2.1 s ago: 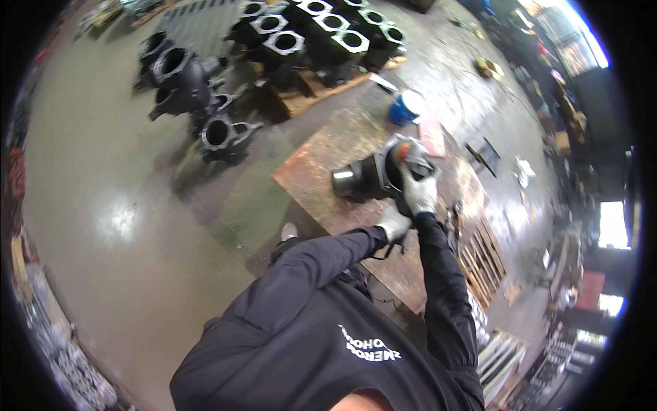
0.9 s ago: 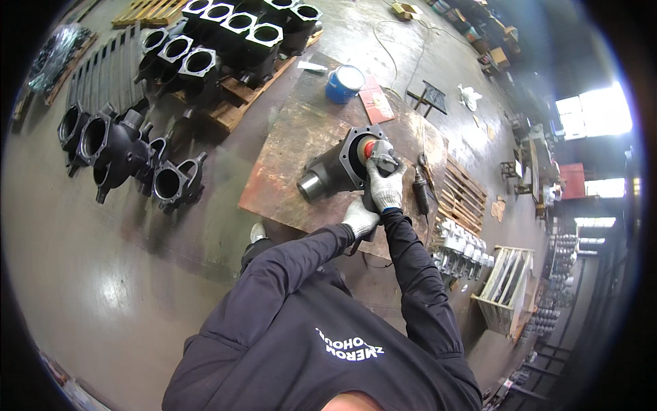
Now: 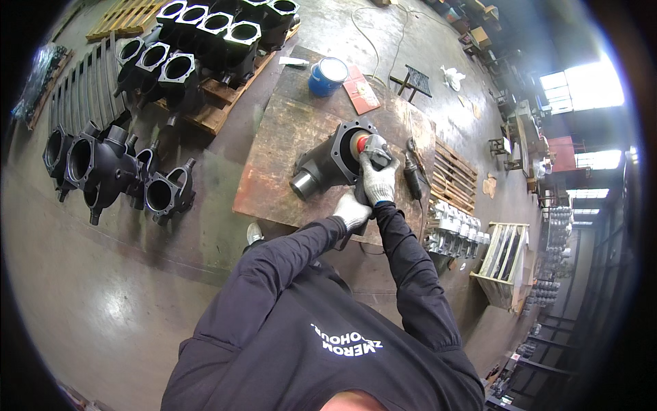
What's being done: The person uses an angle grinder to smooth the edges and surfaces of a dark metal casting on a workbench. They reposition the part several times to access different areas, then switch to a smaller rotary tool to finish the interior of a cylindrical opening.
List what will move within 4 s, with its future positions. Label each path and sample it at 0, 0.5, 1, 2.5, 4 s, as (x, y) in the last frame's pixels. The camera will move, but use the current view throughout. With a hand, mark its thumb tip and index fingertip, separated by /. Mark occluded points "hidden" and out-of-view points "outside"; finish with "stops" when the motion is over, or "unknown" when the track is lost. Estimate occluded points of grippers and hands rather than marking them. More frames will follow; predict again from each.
left hand: (372, 208)/(369, 198) (380, 204)/(376, 196) (377, 211)/(370, 196) (384, 216)/(379, 199) (380, 219)/(375, 205)
right hand: (363, 156)/(388, 154) (365, 155)/(391, 153) (365, 159)/(389, 155) (368, 165)/(393, 160) (358, 169)/(387, 158)

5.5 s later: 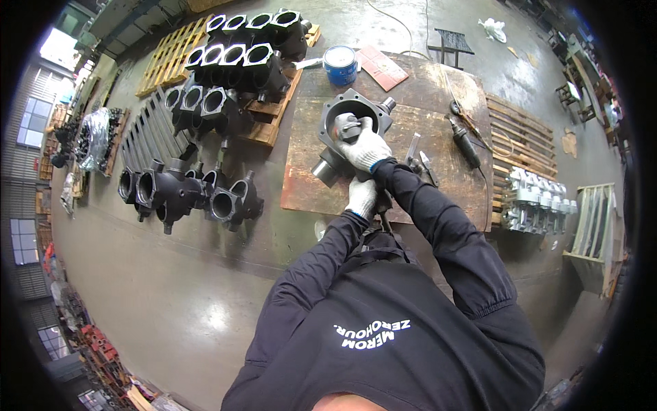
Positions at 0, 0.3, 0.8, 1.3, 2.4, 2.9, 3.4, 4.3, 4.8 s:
angle grinder with red wire cup brush: (351, 137) (347, 132) (347, 132) (345, 131) (342, 128) (346, 127) (351, 127) (364, 127) (371, 152)
left hand: (375, 176)/(375, 171) (372, 171)/(373, 165) (371, 168)/(369, 161) (376, 165)/(370, 157) (378, 166)/(375, 156) (379, 160)/(377, 153) (384, 159)/(380, 153) (377, 173)/(377, 174) (364, 202)/(364, 198)
right hand: (337, 142)/(363, 122) (336, 137)/(357, 119) (338, 137)/(356, 118) (336, 136)/(357, 117) (336, 134)/(355, 111) (336, 134)/(355, 111) (340, 134)/(365, 112) (345, 125)/(381, 117) (352, 143)/(392, 146)

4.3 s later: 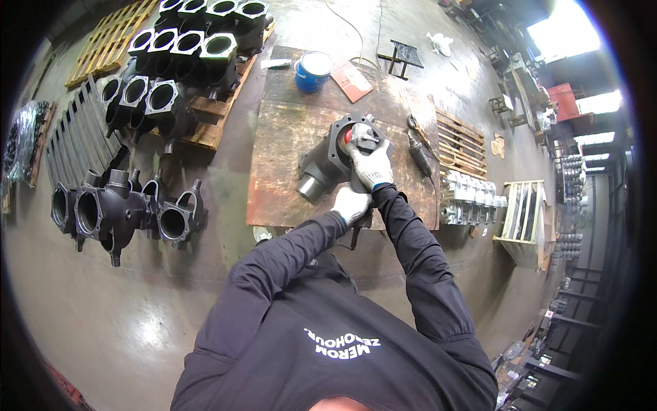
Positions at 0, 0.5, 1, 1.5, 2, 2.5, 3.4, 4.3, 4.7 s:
angle grinder with red wire cup brush: (362, 149) (369, 174) (363, 179) (366, 174) (366, 167) (364, 169) (363, 175) (358, 178) (359, 178)
left hand: (375, 194)/(370, 193) (366, 222)/(359, 217) (331, 219)/(332, 214) (332, 207)/(334, 201) (323, 200)/(328, 195) (324, 197)/(325, 194) (323, 204)/(326, 198) (315, 208)/(320, 201) (317, 206)/(319, 199)
right hand: (349, 147)/(378, 140) (356, 166)/(386, 168) (354, 164)/(384, 189) (357, 158)/(384, 180) (357, 151)/(381, 175) (357, 151)/(382, 178) (357, 155)/(379, 181) (355, 161)/(374, 189) (357, 163)/(375, 190)

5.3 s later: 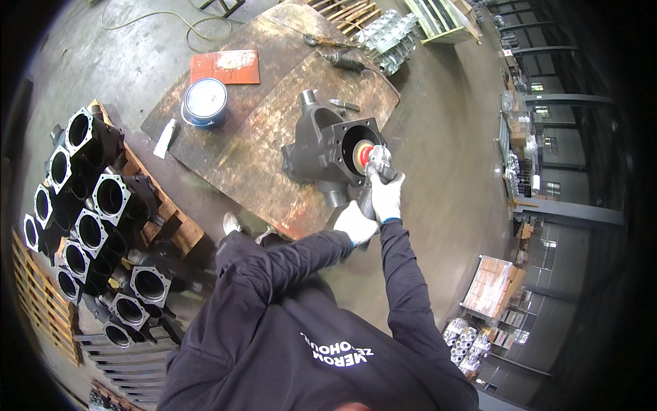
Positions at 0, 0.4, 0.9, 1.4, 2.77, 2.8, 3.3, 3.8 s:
angle grinder with red wire cup brush: (378, 173) (409, 173) (375, 171) (375, 173) (414, 210) (414, 213) (416, 244) (410, 242)
left hand: (377, 224)/(361, 211) (402, 224)/(381, 207) (375, 226)/(360, 209) (371, 227)/(357, 210) (402, 253)/(382, 226) (402, 254)/(383, 228) (259, 281)/(256, 280) (314, 286)/(300, 277)
right hand: (369, 170)/(391, 169) (405, 163)/(423, 169) (368, 165)/(388, 168) (368, 167)/(390, 169) (401, 208)/(426, 204) (403, 210)/(427, 208) (417, 234)/(420, 232) (411, 232)/(410, 232)

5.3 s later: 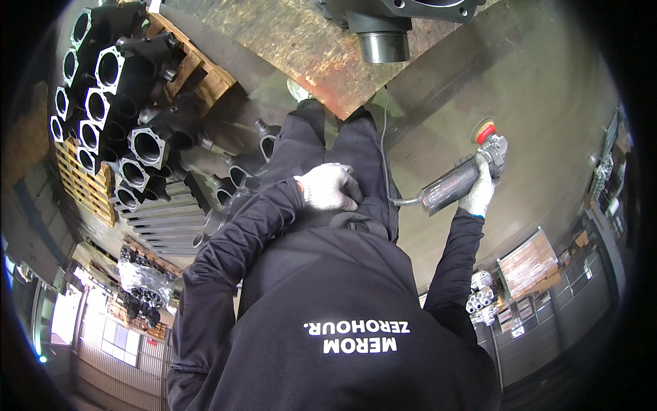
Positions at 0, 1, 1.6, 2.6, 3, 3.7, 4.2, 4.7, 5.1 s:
angle grinder with red wire cup brush: (469, 175) (466, 172) (459, 172) (469, 171) (476, 169) (478, 133) (487, 110) (494, 101) (480, 119)
dark metal casting with flanged opening: (392, 14) (392, 14) (392, 14) (392, 14) (392, 14) (392, 14) outside outside outside
left hand: (352, 208)/(357, 198) (335, 176)/(327, 170) (353, 208)/(353, 199) (236, 145)/(238, 148) (257, 184)/(252, 165) (413, 112)/(403, 42) (430, 46)/(414, 26) outside outside
right hand: (477, 155)/(483, 154) (475, 151)/(481, 149) (468, 152)/(476, 148) (475, 151)/(481, 152) (483, 147)/(486, 150) (485, 113)/(496, 116) (493, 92)/(500, 97) (498, 86)/(502, 88) (485, 104)/(487, 104)

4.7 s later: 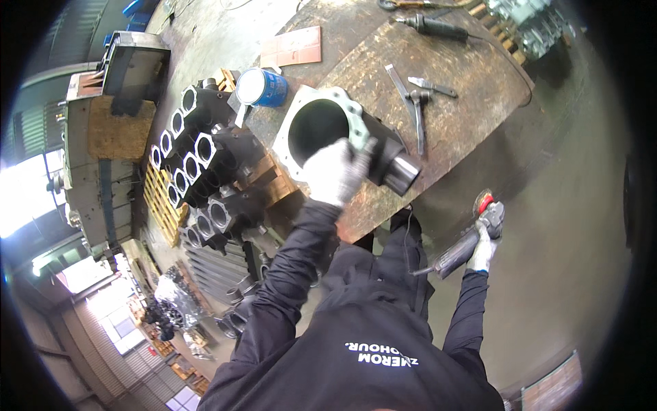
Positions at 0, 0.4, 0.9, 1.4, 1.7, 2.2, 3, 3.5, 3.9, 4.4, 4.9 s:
angle grinder with red wire cup brush: (474, 237) (471, 253) (455, 246) (458, 222) (473, 207) (472, 202) (435, 239) (332, 204) (308, 156) (308, 143) (315, 156)
dark metal casting with flanged opening: (347, 139) (314, 124) (311, 119) (311, 121) (315, 126) (317, 124) (293, 123) stops
left hand: (371, 144)/(346, 159) (250, 99)/(244, 102) (282, 119)/(257, 97) (269, 138)/(251, 116) (253, 145)/(239, 124) (257, 143)/(243, 121) (345, 258)/(338, 248) (346, 242)/(347, 222) (331, 188)/(338, 176) (334, 178)/(342, 165) (339, 189)/(346, 176)
right hand: (479, 222)/(489, 222) (476, 238)/(485, 237) (458, 230)/(473, 233) (459, 205)/(482, 206) (471, 191)/(493, 190) (467, 187)/(487, 183) (424, 232)/(455, 218) (316, 221)/(337, 191) (288, 179)/(304, 148) (291, 168)/(305, 136) (293, 180)/(309, 149)

